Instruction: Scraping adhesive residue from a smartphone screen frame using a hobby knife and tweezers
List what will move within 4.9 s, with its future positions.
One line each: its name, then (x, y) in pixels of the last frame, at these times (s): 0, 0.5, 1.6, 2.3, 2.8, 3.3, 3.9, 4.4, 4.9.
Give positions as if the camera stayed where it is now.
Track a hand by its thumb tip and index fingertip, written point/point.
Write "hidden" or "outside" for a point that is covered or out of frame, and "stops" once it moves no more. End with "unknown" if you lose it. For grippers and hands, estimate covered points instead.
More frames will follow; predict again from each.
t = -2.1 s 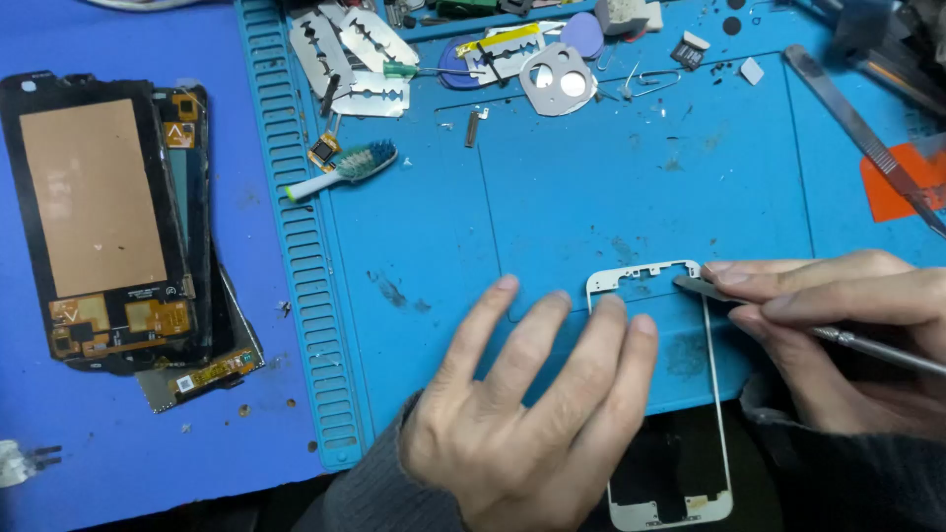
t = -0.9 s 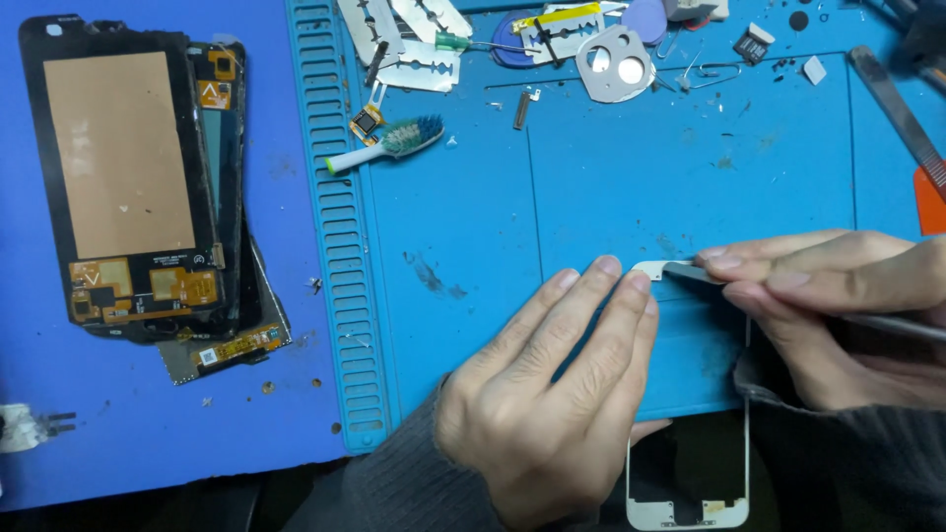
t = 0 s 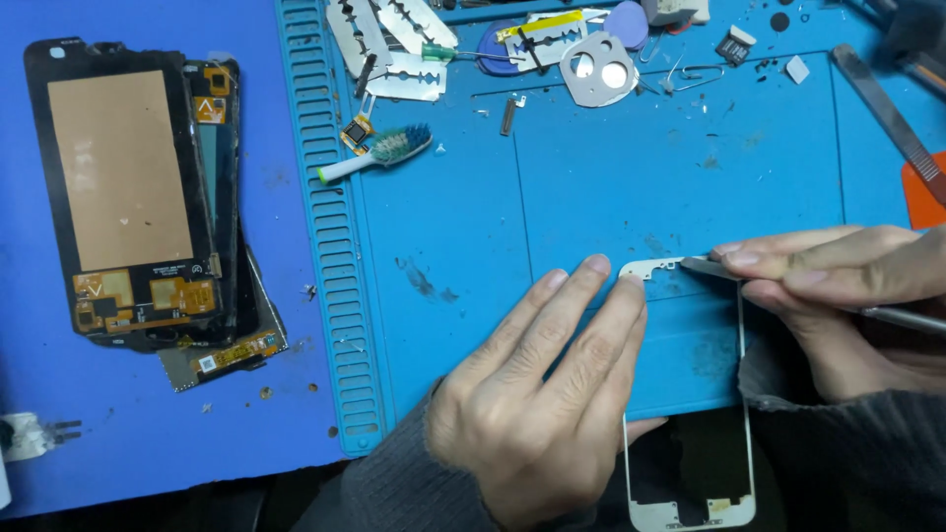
white phone screen frame: (684, 393) (695, 396) (713, 401) (721, 399) (719, 408) (748, 408) (751, 417) stops
double-ended metal spudger: (850, 306) (867, 303) (888, 316) (913, 321) (889, 358) (877, 408) (841, 443) (843, 443) (834, 441)
left hand: (681, 443)/(644, 303) (692, 450)/(648, 310) (726, 422)/(664, 309) (744, 424)/(671, 308) (702, 376)/(713, 323) (754, 410)/(702, 337) (751, 415)/(729, 310) (715, 376)/(724, 309) (715, 367)/(728, 308)
right hand: (798, 336)/(746, 289) (763, 260)/(770, 278) (749, 277)/(769, 297) (805, 287)/(765, 267) (840, 321)/(764, 294) (836, 397)/(784, 315) (790, 397)/(754, 320) (796, 408)/(761, 334) (797, 409)/(755, 331)

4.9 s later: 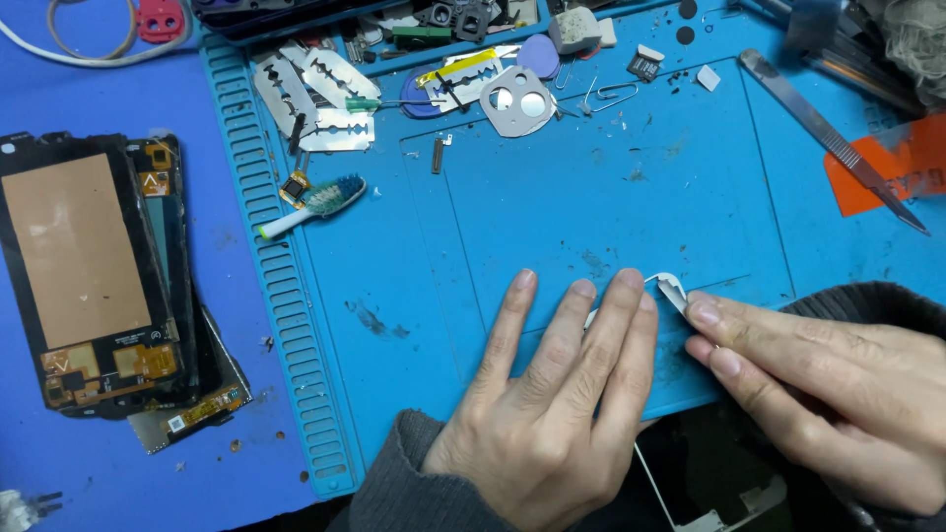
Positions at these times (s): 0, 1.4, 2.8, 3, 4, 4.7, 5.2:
white phone screen frame: (680, 411) (683, 411) (682, 413) (681, 412) (689, 419) (730, 400) (718, 384)
double-ended metal spudger: (778, 424) (793, 414) (788, 414) (785, 413) (891, 434) hidden hidden
left hand: (639, 366)/(653, 308) (643, 367)/(659, 307) (663, 335)/(671, 309) (665, 337)/(669, 308) (725, 428)/(650, 298) (711, 503)/(609, 336) (759, 511)/(701, 368)
right hand: (743, 397)/(695, 325) (755, 391)/(704, 314) (771, 414)/(715, 343) (776, 424)/(709, 346) (818, 476)/(808, 422) (880, 414)/(808, 312) unknown

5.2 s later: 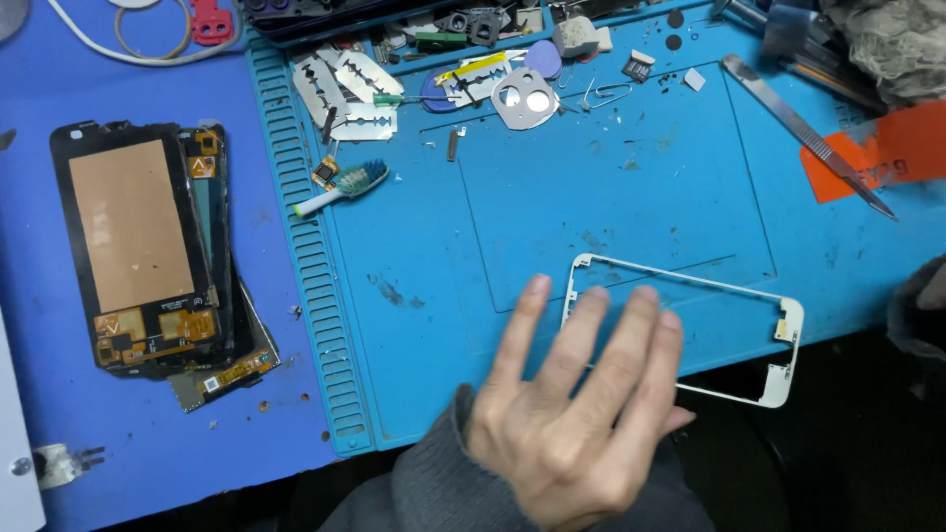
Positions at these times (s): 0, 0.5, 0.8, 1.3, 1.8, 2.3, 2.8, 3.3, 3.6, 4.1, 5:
white phone screen frame: (680, 331) (701, 318) (697, 335) (621, 317) (631, 343) (623, 364) (610, 354) (614, 355) stops
pointed steel scalpel: (810, 139) (810, 139) (810, 139) (820, 200) (830, 264) (722, 358) (694, 342) (695, 331) (685, 327) (691, 326) (708, 309)
left hand: (708, 423)/(670, 326) (751, 341)/(782, 280) (743, 350)/(816, 309) (633, 405)/(655, 378) (617, 300)/(590, 254) (653, 371)/(649, 290) (651, 379)/(628, 287) (636, 354)/(634, 282) (637, 361)/(631, 291) stops

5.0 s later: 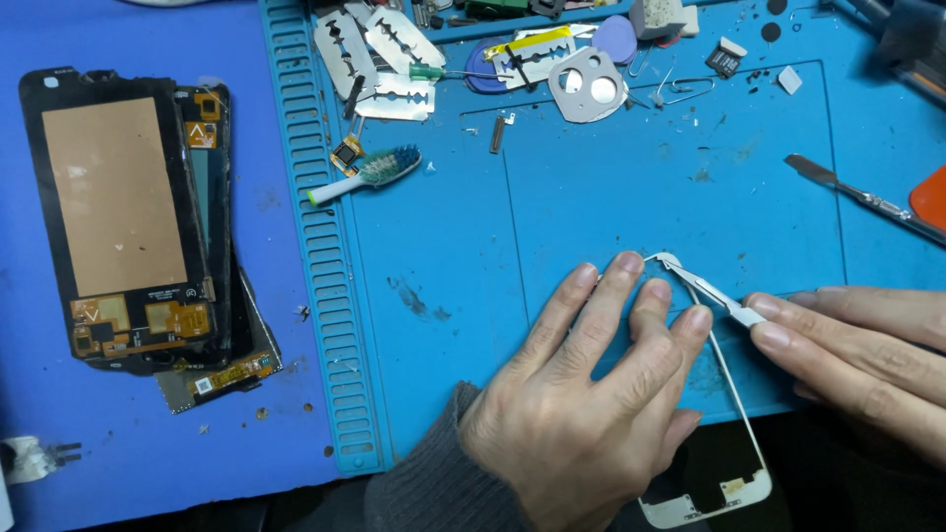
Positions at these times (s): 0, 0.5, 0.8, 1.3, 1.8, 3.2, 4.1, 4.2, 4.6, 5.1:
pointed steel scalpel: (788, 344) (776, 352) (775, 353) (772, 359) (773, 353) (781, 344) (780, 342) (776, 346) stops
right hand: (815, 426)/(754, 328) (813, 428)/(743, 334) (820, 437)/(737, 343) (816, 436)/(742, 342) (820, 432)/(738, 338) (829, 422)/(745, 333) (823, 433)/(745, 326) (823, 430)/(745, 329) stops

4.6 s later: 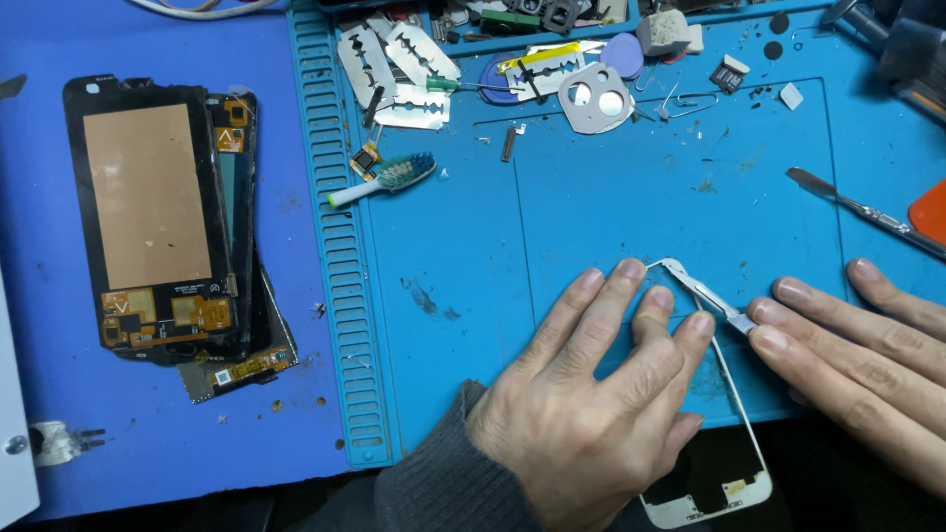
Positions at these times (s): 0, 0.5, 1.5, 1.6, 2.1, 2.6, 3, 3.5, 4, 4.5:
pointed steel scalpel: (783, 356) (786, 357) (790, 353) (786, 352) (802, 350) (809, 355) (790, 367) (913, 357) (859, 358) (832, 402)
left hand: (701, 412)/(706, 322) (701, 416)/(708, 323) (698, 414)/(707, 323) (696, 414)/(706, 324) (700, 420)/(711, 328) (703, 420)/(714, 328) (705, 418)/(714, 327) (707, 419)/(717, 328) (723, 420)/(731, 330) (724, 421)/(715, 325)
right hand: (825, 449)/(754, 340) (821, 440)/(754, 340) (816, 433)/(759, 333) (818, 437)/(756, 331) (831, 423)/(775, 326) (835, 432)/(778, 331) (830, 446)/(759, 349) (913, 401)/(881, 375) (872, 374)/(805, 328) (786, 398)/(767, 334)

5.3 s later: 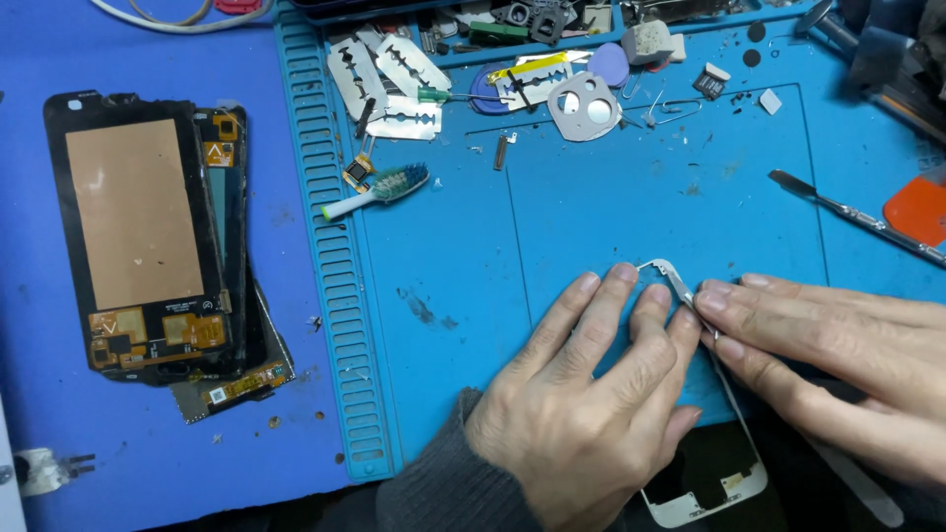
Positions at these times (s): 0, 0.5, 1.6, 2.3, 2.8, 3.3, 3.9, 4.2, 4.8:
white phone screen frame: (668, 395) (661, 396) (681, 391) (722, 293) (716, 315) (686, 278) (557, 330) (553, 350) (590, 342)
pointed steel scalpel: (783, 406) (787, 396) (929, 397) outside (892, 401) (762, 410) (643, 412) (653, 419) (659, 422)
left hand: (701, 406)/(693, 314) (674, 366)/(688, 319) (706, 375)/(697, 325) (742, 369)/(727, 372) (657, 444)/(558, 237) (630, 371)/(527, 241) (490, 431)/(492, 297) (465, 453)/(494, 304) (506, 371)/(511, 329)
right hand: (753, 385)/(701, 303) (768, 379)/(696, 302) (861, 368)/(895, 349) (929, 333)/outside (827, 391)/(854, 377) (737, 449)/(707, 361) (647, 439)/(610, 354) (656, 443)/(621, 358) (649, 446)/(621, 356)

